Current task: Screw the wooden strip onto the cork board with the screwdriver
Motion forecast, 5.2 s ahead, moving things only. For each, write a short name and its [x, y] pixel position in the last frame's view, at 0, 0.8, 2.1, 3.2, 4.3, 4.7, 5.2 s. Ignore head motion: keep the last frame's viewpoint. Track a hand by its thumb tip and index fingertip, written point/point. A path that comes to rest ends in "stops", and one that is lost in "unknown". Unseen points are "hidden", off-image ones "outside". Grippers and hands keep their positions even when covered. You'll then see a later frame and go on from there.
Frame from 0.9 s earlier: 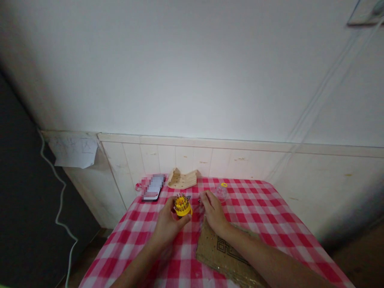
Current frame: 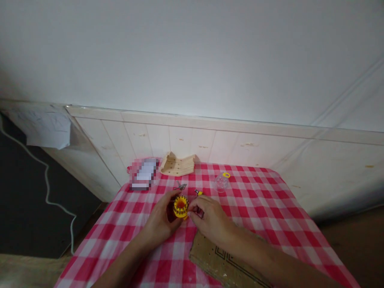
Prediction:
small metal screw: hidden hidden [179, 182] [182, 187] stops
metal screwdriver bit: [187, 210] [187, 212] [200, 186] [189, 182] [188, 188] stops
left hand: [185, 215]/[182, 192] [185, 214]/[183, 198] [173, 182]/[180, 181] [182, 185]/[178, 187] [186, 186]/[175, 188] stops
right hand: [193, 212]/[189, 212] [192, 212]/[188, 216] [204, 187]/[198, 187] [194, 184]/[186, 182] [193, 188]/[189, 187] [193, 188]/[190, 187] [193, 188]/[188, 182]

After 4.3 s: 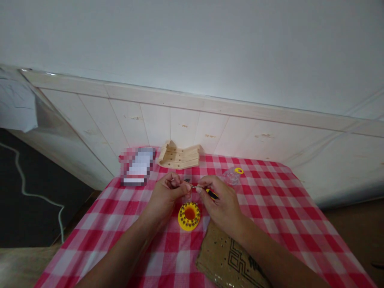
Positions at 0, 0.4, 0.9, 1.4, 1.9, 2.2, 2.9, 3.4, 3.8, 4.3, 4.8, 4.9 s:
yellow screwdriver bit holder: [189, 216] [189, 216] [189, 216] [189, 216] [189, 216] [189, 216] [189, 216] [188, 216] [189, 215] [190, 210] [191, 207] [192, 207]
metal screwdriver bit: [195, 187] [195, 189] [195, 188] [210, 179] [203, 216] [201, 218] [203, 211] hidden hidden hidden hidden hidden
right hand: [202, 187]/[197, 186] [202, 187]/[198, 186] [201, 187]/[195, 180] [214, 176]/[211, 177] [206, 217]/[204, 218] [206, 218]/[204, 217] [211, 215]/[202, 212] [196, 228]/[188, 202] [194, 225]/[187, 201] [193, 222]/[193, 191] [194, 219]/[194, 190] [193, 219]/[194, 189]

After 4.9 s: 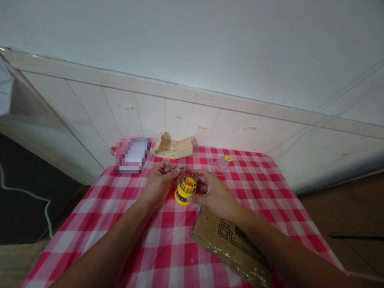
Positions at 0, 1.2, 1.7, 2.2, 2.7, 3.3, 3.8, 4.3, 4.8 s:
yellow screwdriver bit holder: [186, 190] [183, 195] [179, 197] [178, 197] [184, 193] [184, 196] [185, 194] stops
right hand: [188, 199]/[189, 174] [187, 205]/[190, 177] [176, 207]/[185, 178] [175, 206]/[183, 178] [186, 203]/[189, 176] [182, 205]/[186, 180] [184, 201]/[188, 182] [188, 200]/[189, 182] [182, 188]/[183, 190]

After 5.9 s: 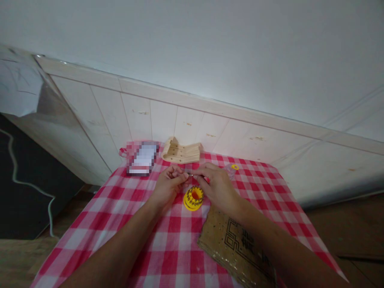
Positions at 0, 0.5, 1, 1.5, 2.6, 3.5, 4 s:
metal screwdriver bit: [192, 175] [192, 176] [191, 176] [191, 176] [192, 191] [188, 194] [207, 182]
right hand: [197, 174]/[187, 177] [197, 176]/[189, 172] [197, 177]/[190, 173] [197, 177]/[190, 173] [195, 190]/[193, 194] [192, 190]/[192, 195] [213, 184]/[206, 185]

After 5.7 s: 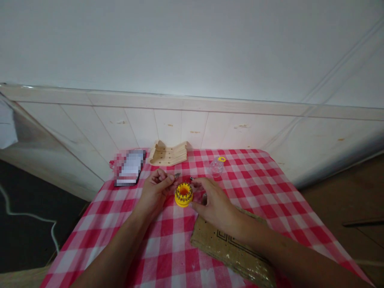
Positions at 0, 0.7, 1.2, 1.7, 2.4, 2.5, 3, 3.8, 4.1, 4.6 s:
metal screwdriver bit: hidden hidden hidden [190, 198] [192, 183] [192, 176] [177, 176] stops
right hand: [193, 201]/[191, 185] [195, 198]/[192, 199] [192, 200]/[191, 191] [193, 198]/[191, 198] [195, 184]/[196, 185] [192, 177]/[192, 178] [182, 175]/[177, 172] [180, 175]/[176, 172] [180, 174]/[176, 171] [182, 172]/[177, 170]

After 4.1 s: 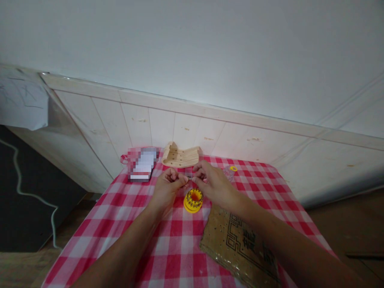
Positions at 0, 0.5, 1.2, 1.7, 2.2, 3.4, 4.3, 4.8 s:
metal screwdriver bit: [191, 178] [191, 178] [194, 178] [193, 178] [191, 177] [192, 177] [212, 186] [205, 199]
right hand: [196, 178]/[193, 175] [197, 176]/[194, 173] [200, 176]/[193, 170] [197, 178]/[193, 171] [195, 178]/[190, 172] [195, 178]/[191, 173] [216, 183]/[212, 183] [210, 199]/[208, 198]

